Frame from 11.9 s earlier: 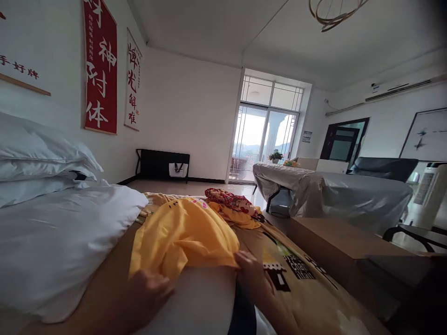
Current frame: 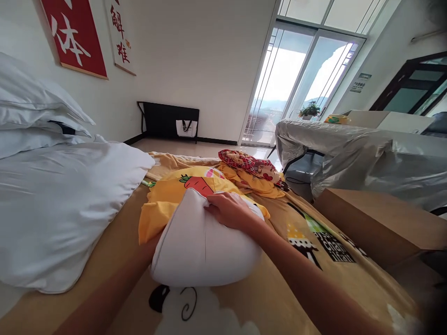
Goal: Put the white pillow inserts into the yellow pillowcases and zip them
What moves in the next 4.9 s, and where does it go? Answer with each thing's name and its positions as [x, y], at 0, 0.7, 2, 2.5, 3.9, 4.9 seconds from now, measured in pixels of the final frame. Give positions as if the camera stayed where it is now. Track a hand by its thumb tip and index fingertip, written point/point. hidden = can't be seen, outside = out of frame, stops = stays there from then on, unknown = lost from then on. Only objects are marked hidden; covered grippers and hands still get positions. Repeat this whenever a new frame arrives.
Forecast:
white pillow insert: [208, 240] [216, 259] [212, 258] [211, 249] [211, 259] [224, 229]
yellow carrot-print pillowcase: [189, 191] [198, 194] [200, 191] [201, 189] [198, 193] [199, 186]
left hand: [178, 221]/[182, 229] [192, 219]/[198, 218] [184, 215]/[188, 213] [194, 203]/[187, 208] [196, 208]/[194, 209] [178, 219]/[176, 218]
right hand: [208, 205]/[211, 211] [230, 242]/[231, 249] [223, 234]/[202, 221] [219, 221]/[198, 214] [226, 234]/[207, 221] [242, 198]/[230, 188]

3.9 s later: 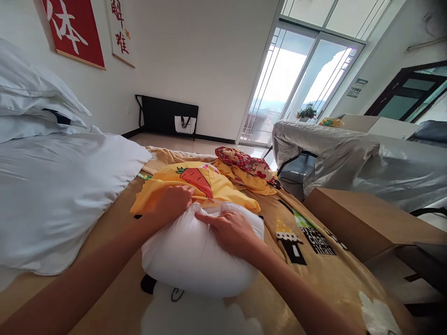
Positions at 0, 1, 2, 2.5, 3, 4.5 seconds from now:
white pillow insert: [200, 247] [215, 220] [223, 217] [222, 220] [222, 224] [220, 213]
yellow carrot-print pillowcase: [192, 186] [192, 178] [195, 172] [192, 175] [192, 177] [194, 172]
left hand: [189, 200]/[188, 201] [170, 208]/[169, 208] [196, 191]/[194, 195] [208, 194]/[208, 200] [212, 199]/[214, 198] [183, 205]/[185, 195]
right hand: [216, 224]/[199, 212] [233, 192]/[223, 183] [243, 191]/[232, 179] [240, 192]/[232, 185] [234, 191]/[231, 194] [243, 199]/[245, 186]

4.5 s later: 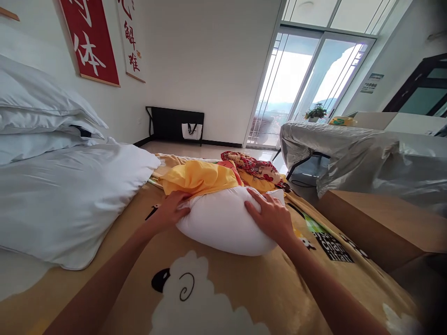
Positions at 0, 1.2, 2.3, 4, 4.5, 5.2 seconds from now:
white pillow insert: [225, 216] [266, 211] [273, 210] [137, 241] [193, 213] [192, 246]
yellow carrot-print pillowcase: [199, 177] [214, 171] [219, 171] [89, 140] [196, 160] [199, 174]
left hand: [189, 209]/[191, 199] [213, 206]/[220, 203] [215, 191]/[218, 192] unknown
right hand: [247, 203]/[249, 189] [219, 218]/[222, 198] [226, 208]/[229, 193] unknown

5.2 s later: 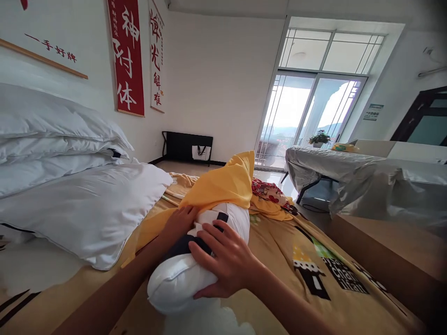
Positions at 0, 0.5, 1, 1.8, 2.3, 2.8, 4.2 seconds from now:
white pillow insert: [206, 242] [206, 246] [210, 244] [217, 256] [205, 253] [207, 265] [220, 212]
yellow carrot-print pillowcase: [210, 191] [217, 189] [210, 193] [208, 201] [201, 205] [211, 212] [202, 174]
left hand: [190, 219]/[196, 218] [189, 215]/[188, 217] [189, 227]/[188, 229] [213, 234]/[214, 238] [188, 263]/[181, 247] [188, 253]/[185, 252] [172, 190]/[177, 190]
right hand: [193, 294]/[191, 245] [197, 234]/[203, 234] [203, 221]/[205, 224] [217, 232]/[213, 224] unknown

